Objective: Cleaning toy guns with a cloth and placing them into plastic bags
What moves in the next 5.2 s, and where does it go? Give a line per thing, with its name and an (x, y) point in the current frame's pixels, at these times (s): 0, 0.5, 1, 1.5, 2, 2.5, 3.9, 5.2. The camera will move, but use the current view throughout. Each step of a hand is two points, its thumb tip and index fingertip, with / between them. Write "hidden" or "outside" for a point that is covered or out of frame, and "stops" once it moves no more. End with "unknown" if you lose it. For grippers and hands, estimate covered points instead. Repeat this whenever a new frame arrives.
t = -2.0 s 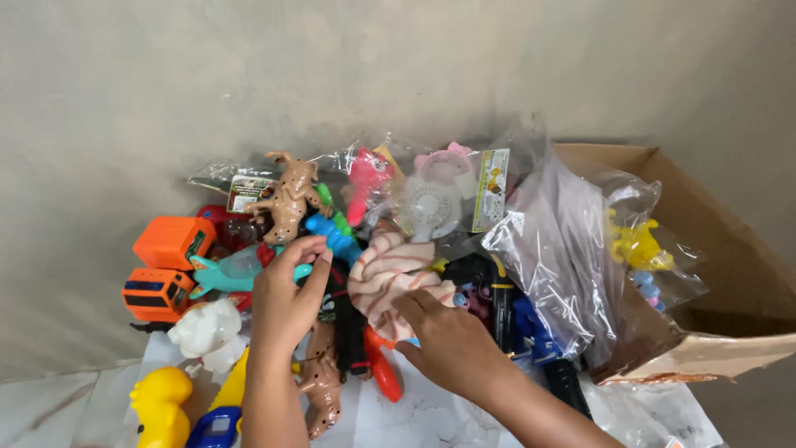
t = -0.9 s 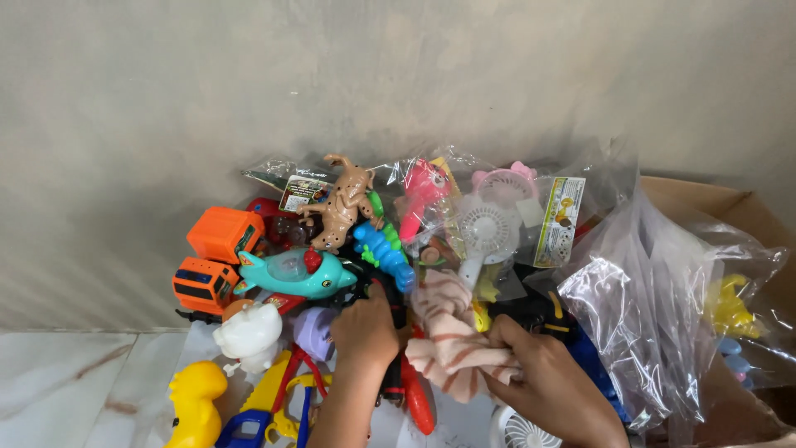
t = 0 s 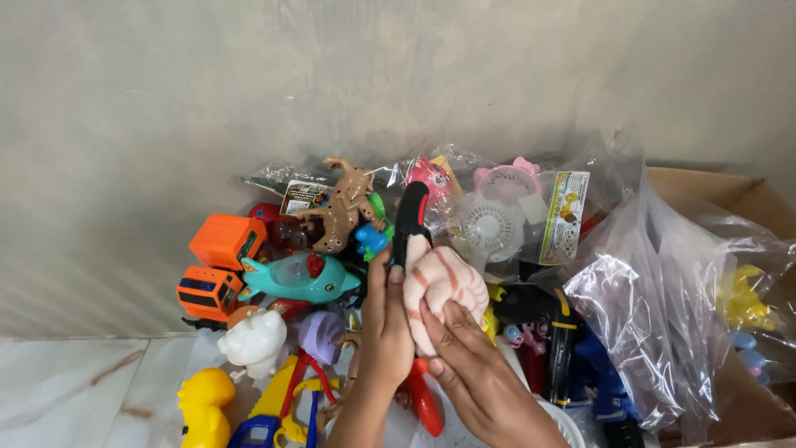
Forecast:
pink striped cloth: (444, 289) (474, 269) (534, 246) (462, 290) (450, 286) (509, 262) (489, 292) (495, 293)
black and red toy gun: (410, 224) (440, 230) (464, 290) (432, 244) (411, 239) (458, 321) (459, 328) (436, 300)
left hand: (395, 275)/(404, 246) (431, 287)/(431, 244) (459, 317)/(461, 272) (411, 289)/(433, 251) (403, 278)/(429, 259) (456, 316)/(460, 293) (467, 343)/(465, 312) (436, 321)/(431, 291)
right hand: (434, 368)/(426, 316) (459, 345)/(450, 288) (528, 296)/(534, 256) (457, 353)/(444, 298) (450, 366)/(427, 319) (496, 317)/(495, 266) (494, 313)/(510, 270) (506, 322)/(521, 287)

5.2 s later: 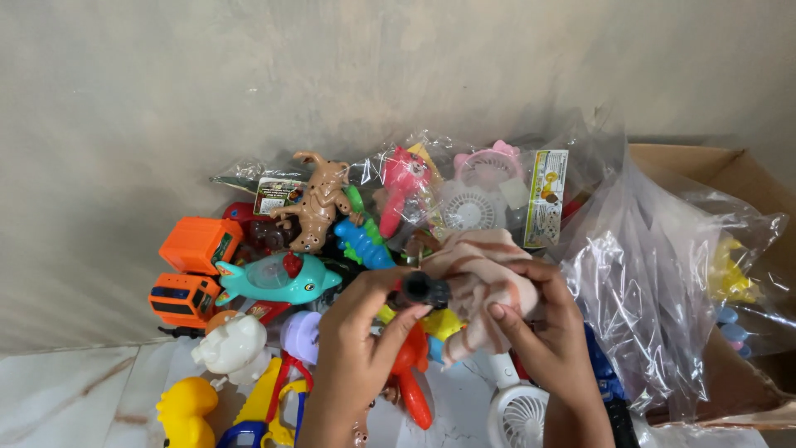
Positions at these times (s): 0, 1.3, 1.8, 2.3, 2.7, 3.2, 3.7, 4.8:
pink striped cloth: (483, 280) (516, 314) (473, 282) (466, 301) (458, 307) (461, 301) (489, 270) (451, 299)
black and red toy gun: (419, 292) (455, 289) (443, 254) (436, 256) (447, 254) (451, 251) (457, 280) (434, 242)
left hand: (421, 314)/(413, 283) (378, 302)/(393, 303) (420, 301)/(413, 284) (401, 290)/(398, 284) (398, 286)/(404, 290) (391, 284)/(401, 285) (398, 304)/(399, 294) (385, 295)/(376, 280)
right hand: (495, 309)/(509, 273) (535, 290)/(547, 272) (461, 332)/(457, 287) (458, 346)/(442, 307) (454, 345)/(436, 309) (443, 348)/(427, 309) (481, 299)/(479, 247) (448, 345)/(429, 288)

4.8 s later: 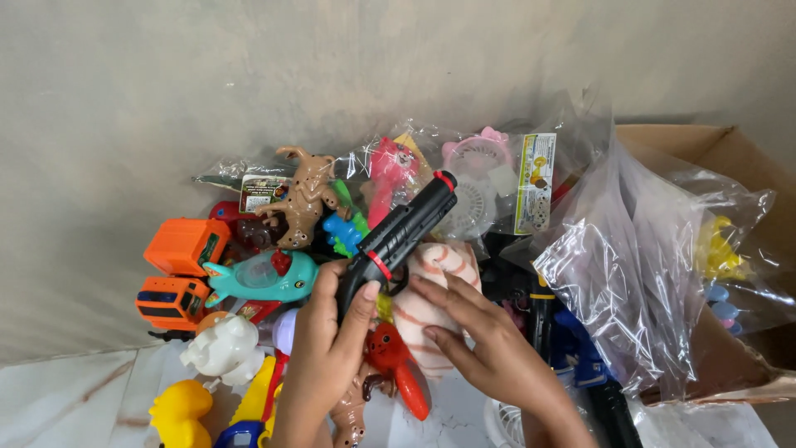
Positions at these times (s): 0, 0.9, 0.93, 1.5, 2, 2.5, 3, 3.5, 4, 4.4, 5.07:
pink striped cloth: (438, 292) (501, 260) (508, 258) (512, 254) (519, 253) (524, 253) (525, 254) (516, 255) (524, 254) (530, 256) (531, 256)
black and red toy gun: (398, 236) (374, 290) (374, 290) (388, 304) stops
black and yellow toy gun: (540, 311) (540, 311) (540, 311) (540, 311) (540, 311) (540, 311) (540, 311) (560, 366) (550, 363) (547, 366) (504, 379)
left hand: (370, 291)/(362, 276) (341, 307)/(330, 287) (344, 307)/(331, 285) (407, 295)/(400, 268) (491, 325)/(480, 311) (513, 314)/(513, 296) (509, 324)/(505, 314) (516, 324)/(519, 305) (513, 320)/(525, 296) (517, 339)/(532, 314) (489, 335)/(496, 319)
right hand: (436, 339)/(415, 283) (530, 291)/(544, 244) (537, 290)/(554, 243) (549, 286)/(567, 240) (547, 290)/(566, 243) (547, 291)/(563, 243) (549, 286)/(569, 238) (543, 290)/(558, 240) (549, 292)/(571, 245) (556, 293)/(577, 243) (557, 291)/(588, 243)

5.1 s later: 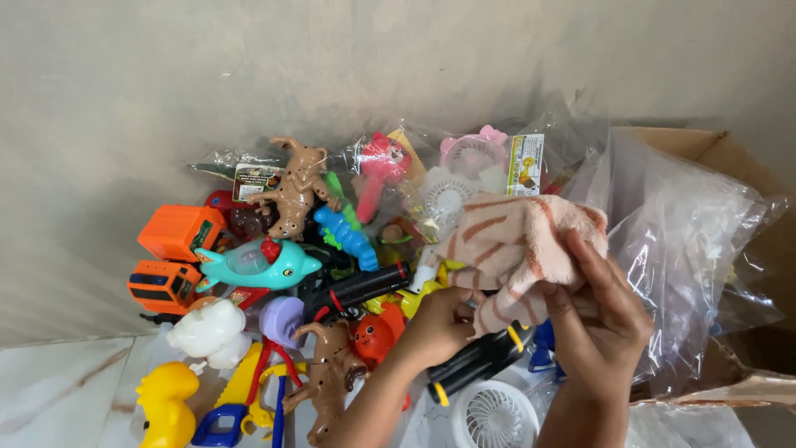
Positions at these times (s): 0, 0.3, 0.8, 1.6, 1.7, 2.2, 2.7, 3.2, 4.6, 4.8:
pink striped cloth: (522, 251) (513, 253) (456, 261) (466, 313) (482, 295) (505, 308) (519, 273) (485, 286) (505, 268) (475, 286)
black and yellow toy gun: (479, 361) (439, 369) (404, 283) (438, 287) (443, 317) (450, 329) (459, 275) (415, 247) (451, 269) (439, 239)
left hand: (481, 330)/(488, 314) (450, 347)/(457, 324) (395, 251)/(391, 263) (435, 284)/(429, 284) (445, 308)/(436, 293) (443, 329)/(439, 309) (368, 254)/(371, 236) (420, 264)/(409, 217) (449, 305)/(460, 263) (430, 283)/(438, 251)
right hand: (546, 286)/(578, 240) (539, 286)/(561, 242) (473, 333)/(460, 296) (472, 338)/(456, 306) (497, 318)/(486, 280) (496, 324)/(499, 278) (531, 309)/(570, 277) (476, 337)/(494, 311) (498, 301)/(494, 249) (482, 350)/(445, 298)

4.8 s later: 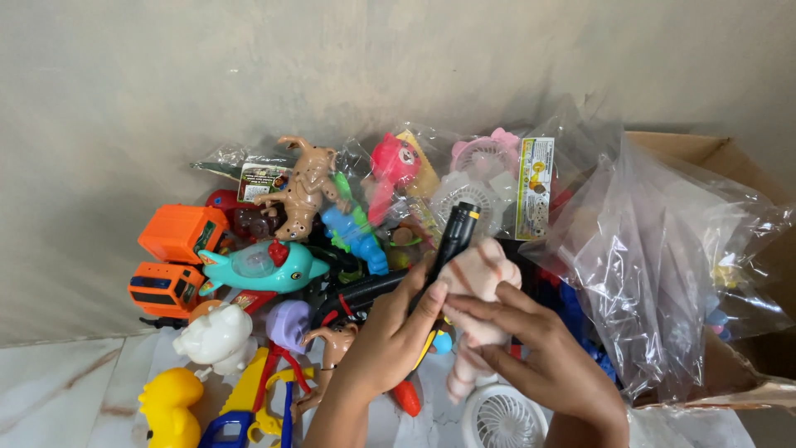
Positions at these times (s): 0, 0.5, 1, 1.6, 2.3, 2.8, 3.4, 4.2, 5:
pink striped cloth: (481, 292) (516, 262) (485, 291) (541, 244) (510, 292) (509, 293) (505, 297) (504, 297) (496, 317)
black and yellow toy gun: (450, 246) (460, 282) (440, 271) (467, 295) (463, 309) stops
left hand: (438, 290)/(444, 256) (453, 307)/(454, 274) (433, 295)/(429, 255) (444, 327)/(452, 278) (438, 334)/(445, 296) (440, 335)/(448, 296) (440, 335)/(448, 295) (439, 335)/(447, 293) (439, 344)/(446, 286)
right hand: (488, 356)/(452, 304) (505, 321)/(509, 251) (491, 347)/(471, 288) (525, 291)/(550, 231) (519, 295)/(521, 261) (521, 292)/(521, 262) (517, 297)/(521, 262) (517, 295)/(519, 262) (510, 297)/(515, 271)

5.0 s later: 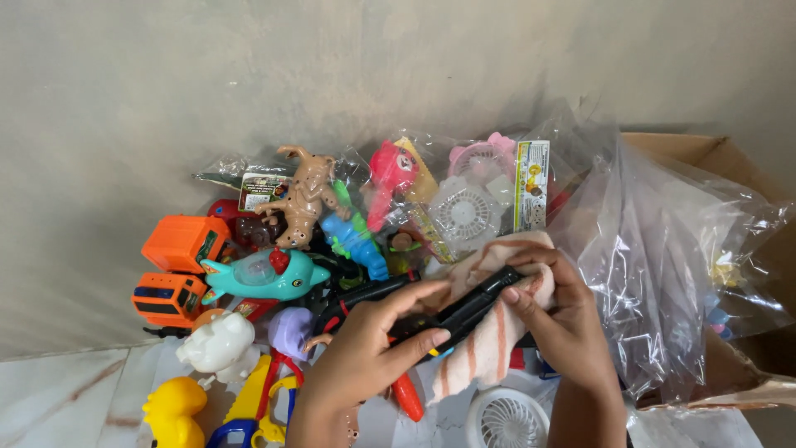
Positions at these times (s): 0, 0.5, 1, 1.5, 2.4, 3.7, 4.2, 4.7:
pink striped cloth: (495, 317) (500, 305) (510, 304) (505, 273) (496, 288) (458, 281) (448, 289) (479, 272)
black and yellow toy gun: (466, 311) (454, 286) (450, 287) (460, 251) (439, 257) (431, 238) (424, 228) (442, 249)
left hand: (438, 345)/(444, 287) (406, 312)/(400, 290) (393, 309)/(386, 292) (434, 306)/(420, 284) (411, 298)/(395, 277) (414, 282)/(417, 237) (411, 281)/(412, 233) (433, 309)/(428, 248)
right hand: (509, 297)/(513, 271) (528, 276)/(538, 254) (507, 299)/(531, 251) (486, 321)/(477, 271) (502, 312)/(490, 264) (461, 342)/(437, 288) (458, 360)/(428, 304) (478, 331)/(458, 276)

